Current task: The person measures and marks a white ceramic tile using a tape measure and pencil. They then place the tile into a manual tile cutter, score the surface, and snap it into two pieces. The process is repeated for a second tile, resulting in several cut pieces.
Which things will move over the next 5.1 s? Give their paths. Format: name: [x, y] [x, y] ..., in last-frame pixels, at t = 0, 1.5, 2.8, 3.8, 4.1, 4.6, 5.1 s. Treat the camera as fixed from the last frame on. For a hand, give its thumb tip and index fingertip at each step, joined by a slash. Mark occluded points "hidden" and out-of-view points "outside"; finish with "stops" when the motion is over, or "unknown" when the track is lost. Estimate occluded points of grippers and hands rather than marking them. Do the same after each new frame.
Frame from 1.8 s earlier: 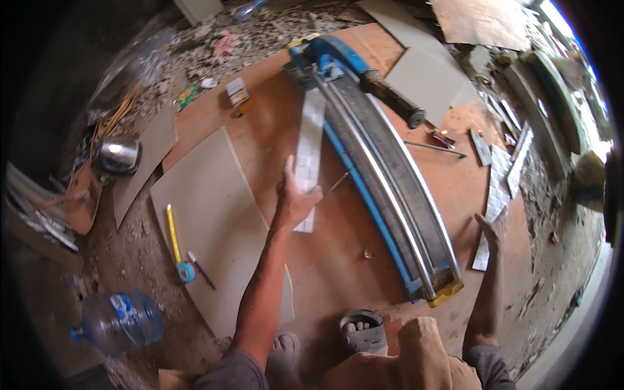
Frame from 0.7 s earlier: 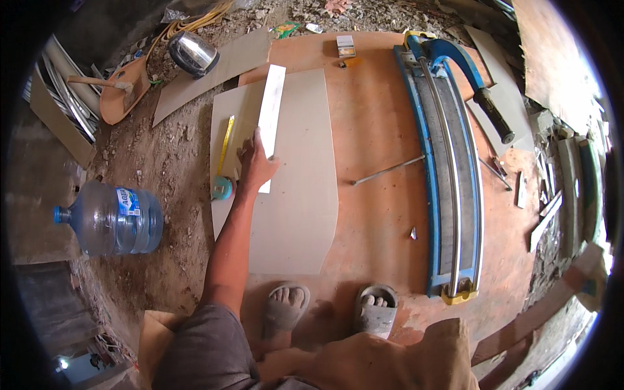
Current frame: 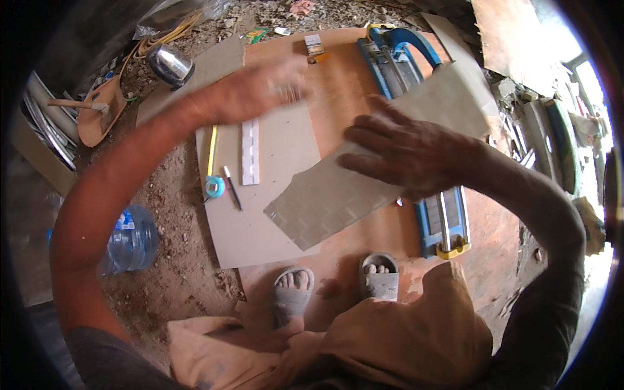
wide white patterned tile with jagged edge: [375, 166] [299, 167] [291, 168] stops
blue tape measure with yellow blade: [215, 186] [205, 181] [207, 147] [238, 109] stops
black pencil with white end: [233, 188] [233, 188] [226, 189] [334, 90] [309, 79] [304, 82] [311, 79]
left hand: [308, 100]/[303, 63] [231, 176]/[206, 164] [221, 138]/[221, 137] [246, 118]/[246, 110] stops
right hand: [399, 185]/[349, 157] [318, 197]/[322, 189] [240, 206]/[244, 204] [331, 101]/[328, 97] [300, 87]/[300, 84] [297, 91]/[297, 96] [301, 85]/[300, 87]

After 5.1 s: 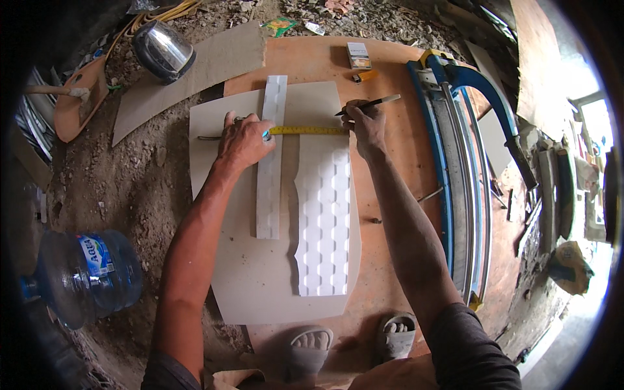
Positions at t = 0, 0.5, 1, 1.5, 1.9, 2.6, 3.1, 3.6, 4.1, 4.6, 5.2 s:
blue tape measure with yellow blade: [266, 135] [266, 134] [265, 134] [266, 134] [265, 135] [260, 153] [259, 287] [267, 293] stops
black pencil with white end: [369, 105] [360, 111] [356, 112] [355, 111] [356, 112] [411, 129] [434, 292] [367, 342] [354, 327] [351, 322] [347, 316]
left hand: [268, 137]/[269, 125] [269, 138]/[269, 125] [267, 139]/[267, 126] [267, 140]/[267, 127] [268, 138]/[267, 128] [263, 159]/[263, 146] [263, 286]/[264, 274] [270, 291]/[271, 279] stops
right hand: [349, 107]/[347, 108] [343, 115]/[339, 118] [337, 121]/[336, 120] [337, 121]/[336, 119] [338, 121]/[338, 119] [389, 125]/[387, 122] [418, 304]/[413, 297] [359, 341]/[348, 333] [350, 324]/[339, 317] [346, 320]/[335, 309] [343, 315]/[332, 303]

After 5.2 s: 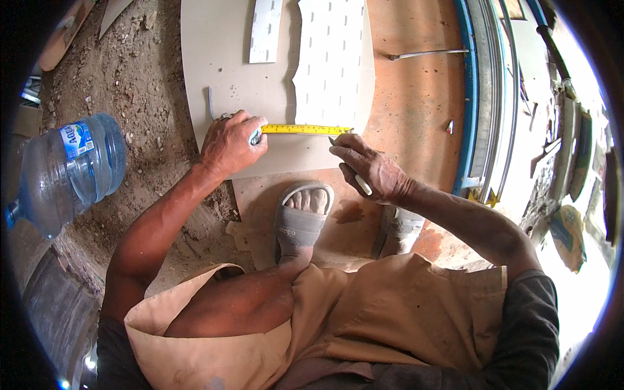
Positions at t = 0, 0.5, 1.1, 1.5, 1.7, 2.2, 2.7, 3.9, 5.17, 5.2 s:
wide white patterned tile with jagged edge: [329, 57] [329, 57] [329, 57] [329, 57] [329, 57] [329, 57] [329, 57] [349, 39] [447, 36] [448, 34]
blue tape measure with yellow blade: [256, 136] [257, 136] [256, 136] [257, 136] [256, 136] [226, 118] [225, 125] [229, 136] stops
black pencil with white end: [353, 169] [351, 167] [351, 167] [351, 167] [350, 170] [378, 141] [276, 127] hidden [249, 109] [249, 109]
blue tile cutter lever handle: [540, 21] [540, 21] [540, 21] [540, 21] [540, 21] [540, 21] [540, 21] [540, 21] [501, 198] [501, 197]
left hand: [261, 138]/[259, 121] [261, 138]/[259, 120] [261, 138]/[258, 122] [261, 137]/[259, 121] [260, 138]/[259, 122] [239, 117]/[231, 102] [244, 130]/[214, 104] [328, 57]/[330, 54] [444, 52]/[438, 49] [445, 51]/[439, 48]
right hand: [348, 168]/[335, 149] [346, 166]/[335, 147] [346, 163]/[334, 144] [345, 163]/[335, 146] [344, 168]/[332, 153] [366, 140]/[362, 131] [264, 131]/[277, 137] [396, 49]/[393, 49] [484, 268]/[483, 265] [484, 266]/[483, 263]

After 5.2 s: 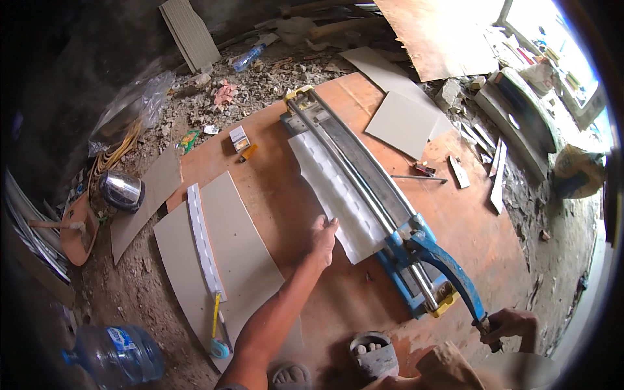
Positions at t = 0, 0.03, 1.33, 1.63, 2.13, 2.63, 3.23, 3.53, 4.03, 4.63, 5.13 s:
wide white patterned tile with jagged edge: [336, 195] [337, 193] [358, 176] [354, 175] [361, 176] [359, 177] [354, 174] stops
left hand: [336, 217]/[333, 217] [337, 216]/[334, 215] [349, 197]/[341, 199] [346, 193]/[341, 201] [351, 200]/[344, 208] [354, 206]/[345, 208] [376, 241]/[353, 207] [381, 249]/[355, 211] [381, 246]/[352, 211] [385, 252]/[355, 216] [380, 248]/[350, 212]
right hand: [483, 343]/[487, 337] [483, 342]/[486, 336] [406, 219]/[400, 201] [405, 218]/[399, 209] [407, 222]/[401, 214] [408, 226]/[404, 213] [408, 223]/[404, 212] [408, 225]/[402, 209] [411, 214]/[402, 208] [413, 216]/[405, 210] [408, 224]/[400, 210]

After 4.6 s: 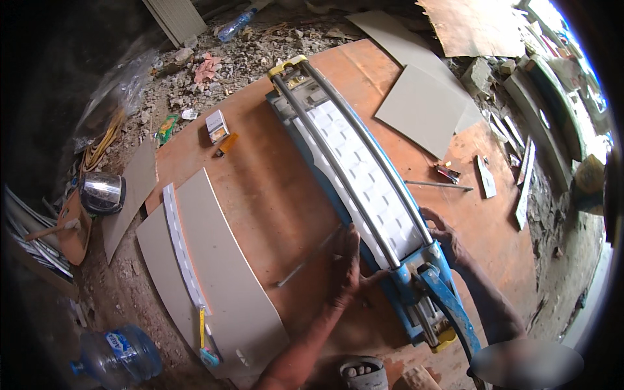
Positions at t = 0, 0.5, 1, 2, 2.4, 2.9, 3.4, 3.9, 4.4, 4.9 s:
wide white patterned tile with jagged edge: [359, 181] [356, 176] [356, 177] [363, 183] [362, 183] [356, 180] [359, 175] [357, 167] stops
blue tile cutter lever handle: [455, 312] [455, 312] [455, 312] [455, 312] [455, 312] [455, 312] [462, 320] [454, 306] [457, 321] [453, 299]
left hand: [388, 272]/[355, 230] [384, 265]/[350, 224] [385, 267]/[347, 223] [386, 265]/[346, 222] [384, 264]/[346, 222] [386, 262]/[347, 223] [390, 259]/[359, 227] [385, 262]/[358, 226] [385, 261]/[358, 226] [377, 263]/[356, 226]
right hand: [428, 232]/[418, 220] [420, 239]/[412, 221] [419, 237]/[412, 218] [420, 236]/[413, 212] [420, 232]/[413, 212] [482, 298]/[484, 272] [475, 381]/[485, 365] [467, 372]/[479, 349] [477, 379]/[471, 376] [486, 368]/[484, 353]

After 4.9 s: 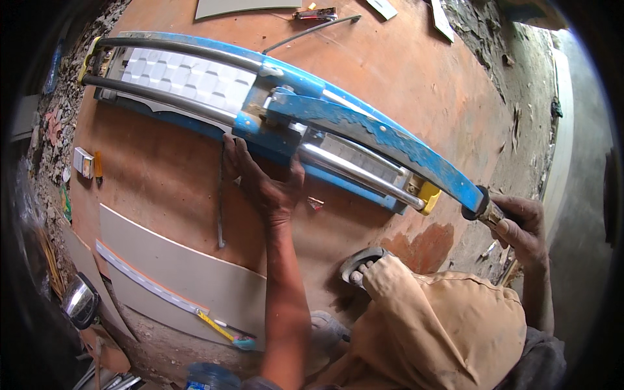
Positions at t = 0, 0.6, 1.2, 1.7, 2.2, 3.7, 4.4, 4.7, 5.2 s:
wide white patterned tile with jagged edge: [200, 86] [198, 84] [200, 83] [198, 83] [204, 87] [215, 91] [212, 86] [212, 89] [214, 92]
blue tile cutter lever handle: [409, 151] [401, 132] [405, 133] [406, 137] [414, 150] [75, 68] [64, 62] [63, 68] [67, 70]
left hand: [295, 157]/[241, 138] [299, 153]/[245, 135] [300, 152]/[243, 137] [302, 152]/[244, 137] [300, 155]/[245, 136] [292, 147]/[239, 135] [307, 144]/[240, 133] [308, 143]/[240, 132] [301, 141]/[237, 132]
right hand: [500, 226]/[486, 201] [508, 226]/[489, 202] [509, 225]/[492, 202] [507, 226]/[490, 205] [491, 221]/[481, 202] [172, 46]/[186, 56] [108, 34]/[138, 29] [126, 34]/[163, 28] [147, 44]/[165, 40]

